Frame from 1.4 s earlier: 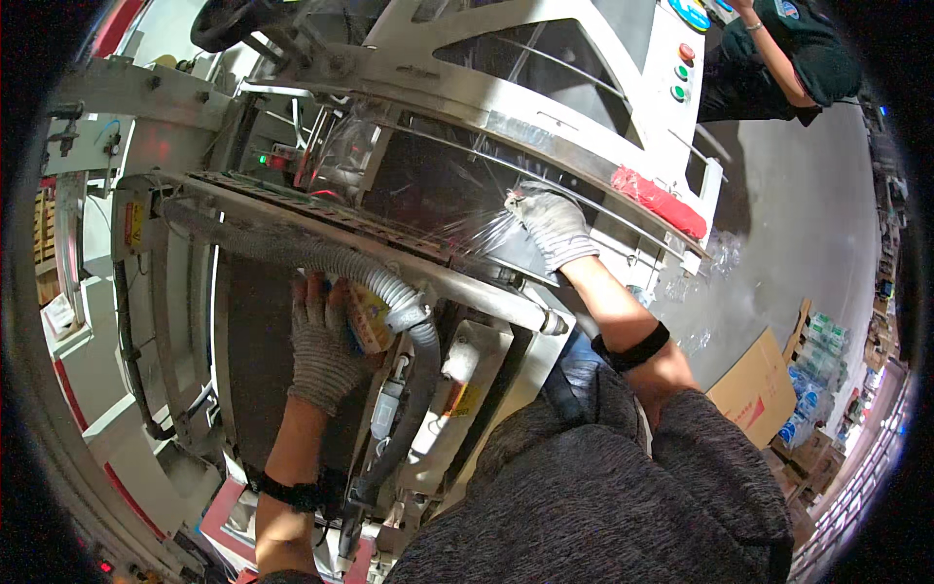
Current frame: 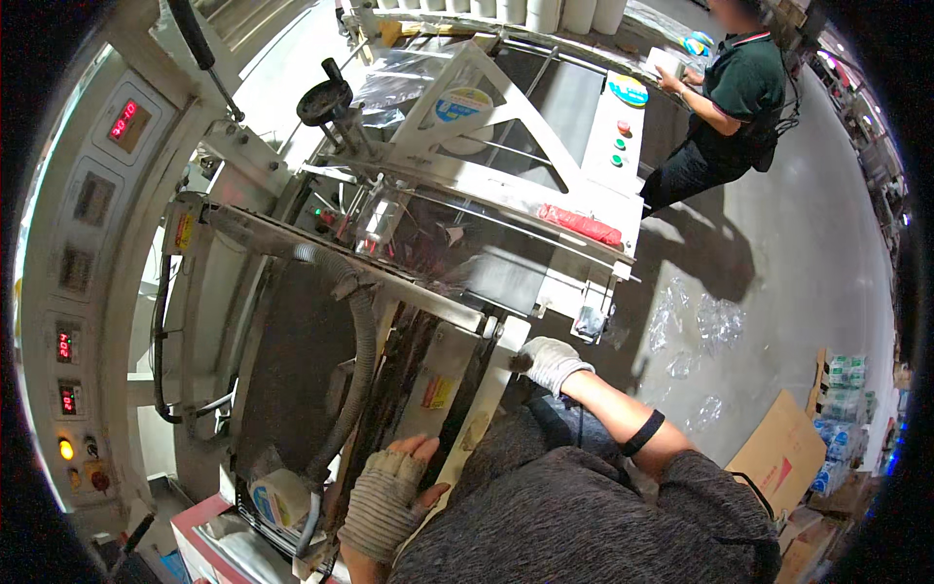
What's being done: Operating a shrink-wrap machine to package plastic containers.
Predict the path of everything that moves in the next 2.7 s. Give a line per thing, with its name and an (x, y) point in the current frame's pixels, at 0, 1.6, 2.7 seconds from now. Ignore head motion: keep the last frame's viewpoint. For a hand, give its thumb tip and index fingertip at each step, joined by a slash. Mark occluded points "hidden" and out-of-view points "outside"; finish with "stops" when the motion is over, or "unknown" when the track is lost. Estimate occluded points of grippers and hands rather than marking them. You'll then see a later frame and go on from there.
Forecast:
round plastic tub with blue and yellow lid: (458, 111) (458, 111) (369, 261)
clear shrink-wrap film: (445, 251) (454, 261) (459, 277)
left hand: (444, 488)/(433, 441) (382, 472)/(374, 438) (373, 361)/(362, 299)
right hand: (514, 364)/(527, 359) (514, 276)/(519, 276) (496, 265)/(507, 269)

